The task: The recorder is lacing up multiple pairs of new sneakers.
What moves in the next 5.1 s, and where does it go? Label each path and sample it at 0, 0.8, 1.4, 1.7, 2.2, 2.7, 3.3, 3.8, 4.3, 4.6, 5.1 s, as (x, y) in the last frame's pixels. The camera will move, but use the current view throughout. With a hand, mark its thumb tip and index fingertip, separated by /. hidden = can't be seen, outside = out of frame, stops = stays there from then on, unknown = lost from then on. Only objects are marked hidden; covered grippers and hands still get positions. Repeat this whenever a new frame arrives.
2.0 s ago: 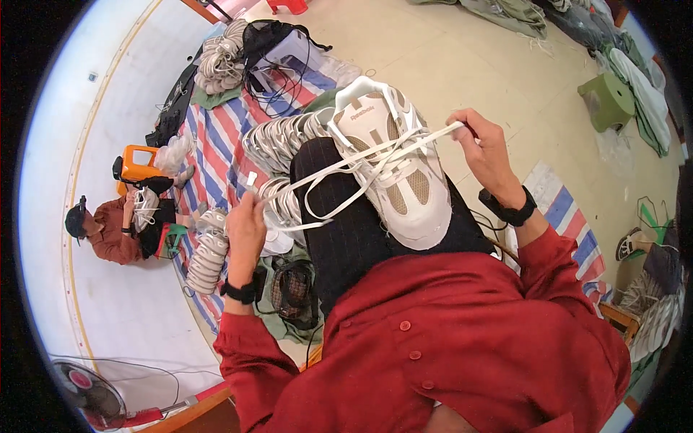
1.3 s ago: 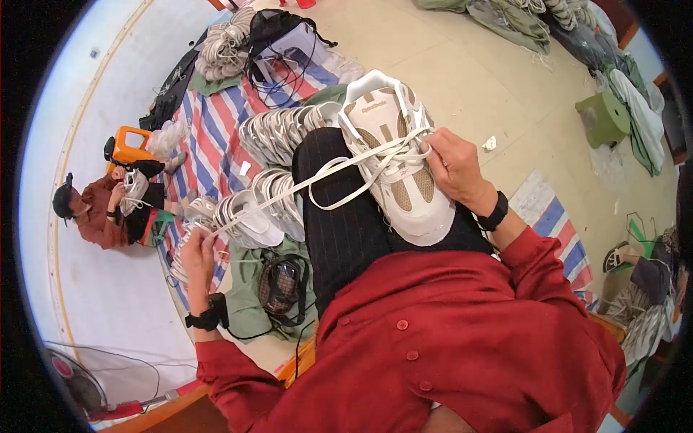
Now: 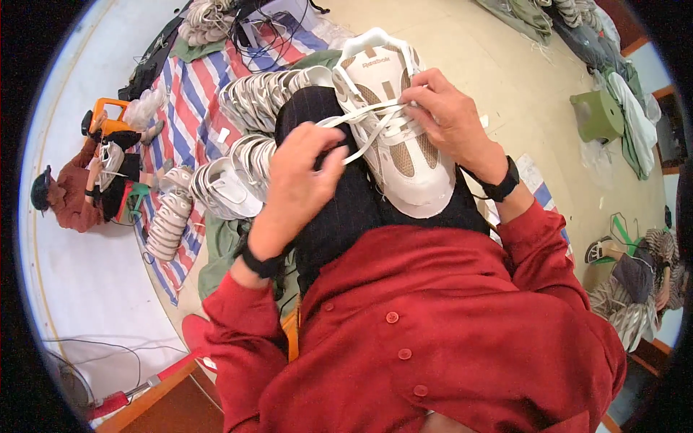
flat cream shoelace: (374, 117) (400, 107) (424, 101) (429, 98) (421, 97) (398, 107) (389, 109) (383, 108) (381, 113) (384, 108) (393, 108)
left hand: (340, 151)/(337, 141) (363, 118)/(364, 111) (363, 139)/(371, 129) (375, 126)/(381, 104) (367, 121)/(379, 96) (352, 113)/(355, 93) (337, 120)/(340, 116) (292, 137)/(295, 139) (274, 179)/(271, 173) (259, 176)/(254, 170) (231, 207)/(229, 211)
right hand: (413, 106)/(410, 97) (439, 84)/(437, 82) (577, 81)/(572, 74) (604, 70)/(600, 68) (611, 61)/(605, 48) (482, 67)/(479, 58) (421, 100)/(419, 94) (424, 89)/(427, 92) (460, 100)/(463, 96) (498, 95)/(495, 89) (545, 129)/(544, 129)

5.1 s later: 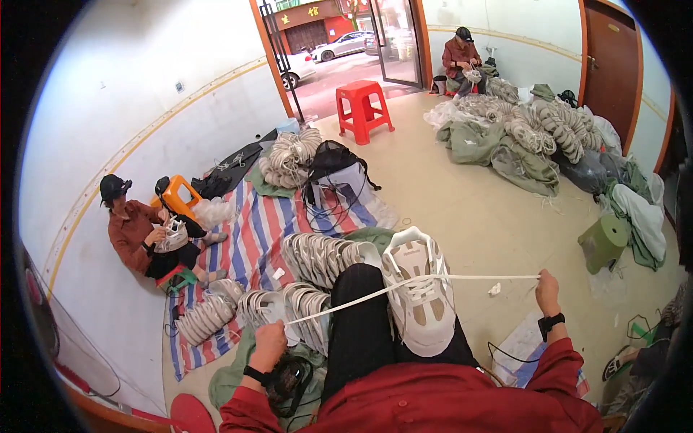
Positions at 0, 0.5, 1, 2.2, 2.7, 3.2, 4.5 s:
left hand: (282, 328)/(279, 330) (251, 333)/(250, 331) (216, 343)/(215, 341) (313, 297)/(319, 291) (394, 275)/(397, 273) (395, 280)/(397, 280) (399, 276)/(397, 274)
right hand: (541, 279)/(540, 279) (583, 291)/(581, 286) (602, 310)/(604, 304) (442, 267)/(443, 269) (442, 267)/(441, 264) (440, 264)/(440, 267) (446, 262)/(445, 264)

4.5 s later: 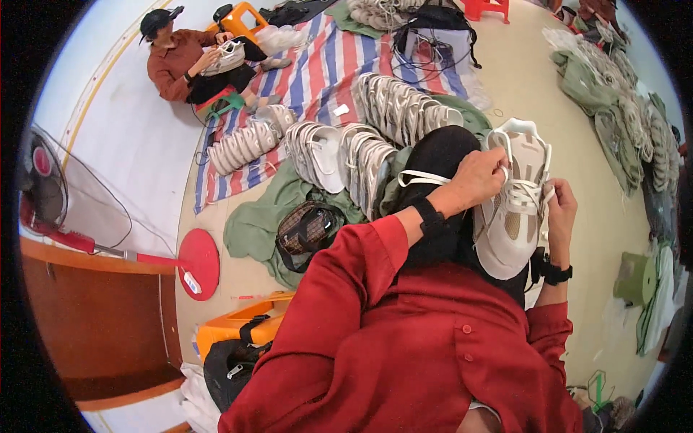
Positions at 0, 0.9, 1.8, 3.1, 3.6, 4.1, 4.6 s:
left hand: (502, 171)/(499, 167) (493, 170)/(486, 171) (483, 171)/(485, 178) (495, 167)/(489, 165) (496, 171)/(490, 168) (496, 174)/(509, 159) (494, 173)/(499, 170)
right hand: (549, 185)/(546, 186) (539, 187)/(538, 185) (539, 183)/(540, 180) (534, 182)/(534, 181) (532, 180)/(531, 178) (538, 180)/(538, 179) (541, 183)/(535, 181)

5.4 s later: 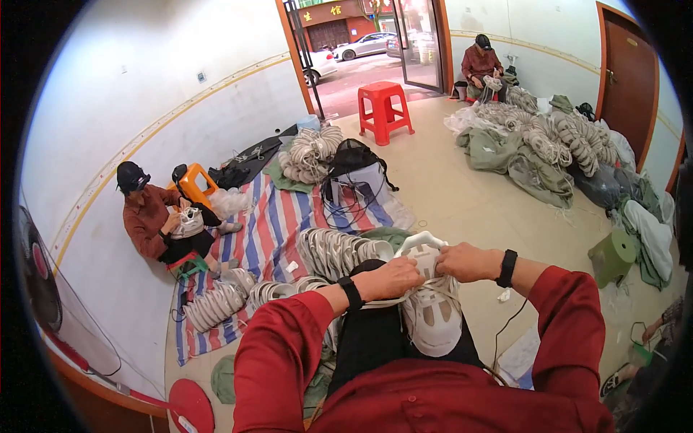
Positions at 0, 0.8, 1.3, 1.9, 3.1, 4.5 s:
white and beige sneaker upper: (431, 296) (431, 295) (431, 295) (432, 279) (430, 295) (429, 294)
flat cream shoelace: (430, 289) (429, 288) (431, 285) (420, 289) (433, 280) (419, 278)
left hand: (409, 285)/(413, 285) (415, 276)/(408, 274) (420, 277)/(418, 275) (450, 397)/(464, 389) (414, 280)/(414, 274) (316, 278)/(316, 277)
right hand: (451, 271)/(447, 272) (443, 270)/(444, 269) (431, 260)/(435, 261) (306, 396)/(305, 384) (472, 271)/(472, 267) (448, 269)/(443, 274)

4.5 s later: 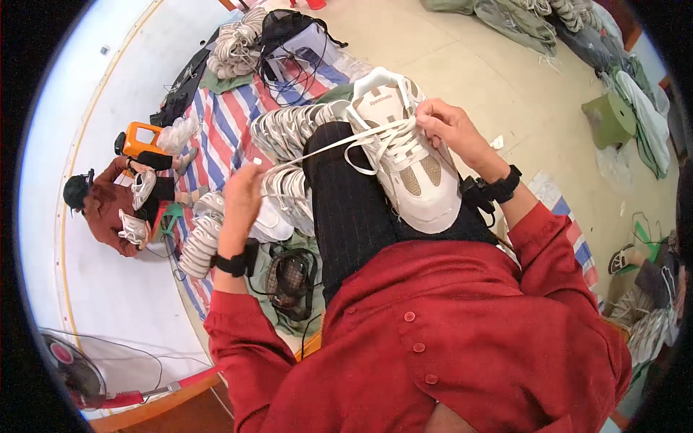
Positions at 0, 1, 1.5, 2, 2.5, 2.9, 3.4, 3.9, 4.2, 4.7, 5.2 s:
flat cream shoelace: (384, 134) (397, 138) (394, 135) (396, 133) (398, 133) (397, 131) (408, 128) (409, 127) (411, 127) (396, 135) (384, 133)
left hand: (260, 175)/(260, 173) (376, 138)/(372, 137) (366, 137)/(363, 135) (374, 143)/(369, 137) (373, 144)/(369, 147) (361, 162)/(358, 164) (377, 172)/(380, 156) (364, 154)/(371, 131) (363, 148)/(372, 134) (354, 148)/(352, 142) (305, 163)/(307, 157)
right hand: (421, 115)/(417, 123) (409, 119)/(411, 113) (412, 118)/(413, 120) (421, 104)/(421, 105) (423, 105)/(424, 104) (442, 91)/(438, 88) (518, 72)/(512, 66) (550, 56)/(541, 48) (551, 45)/(547, 39) (498, 90)/(492, 88) (410, 119)/(406, 115)

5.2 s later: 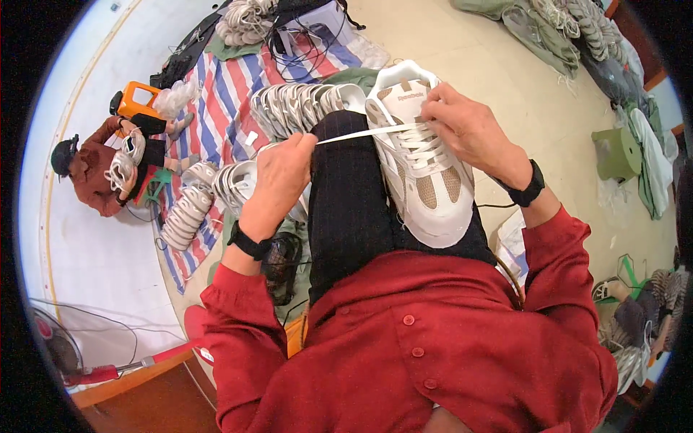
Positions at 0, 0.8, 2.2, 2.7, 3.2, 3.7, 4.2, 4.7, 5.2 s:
flat cream shoelace: (403, 132) (273, 140) (409, 201) (419, 191) (416, 192) (418, 192) stops
left hand: (309, 151)/(312, 145) (98, 162)/(97, 131) (343, 200)/(348, 204) (346, 195)/(351, 200) (350, 197)/(356, 201) stops
right hand: (434, 123)/(431, 117) (336, 111)/(299, 64) (469, 211)/(468, 210) (466, 203)/(468, 206) (475, 195)/(476, 205) (478, 192)/(480, 202) (479, 191)/(479, 200) (480, 188)/(483, 198) (482, 185)/(484, 196)

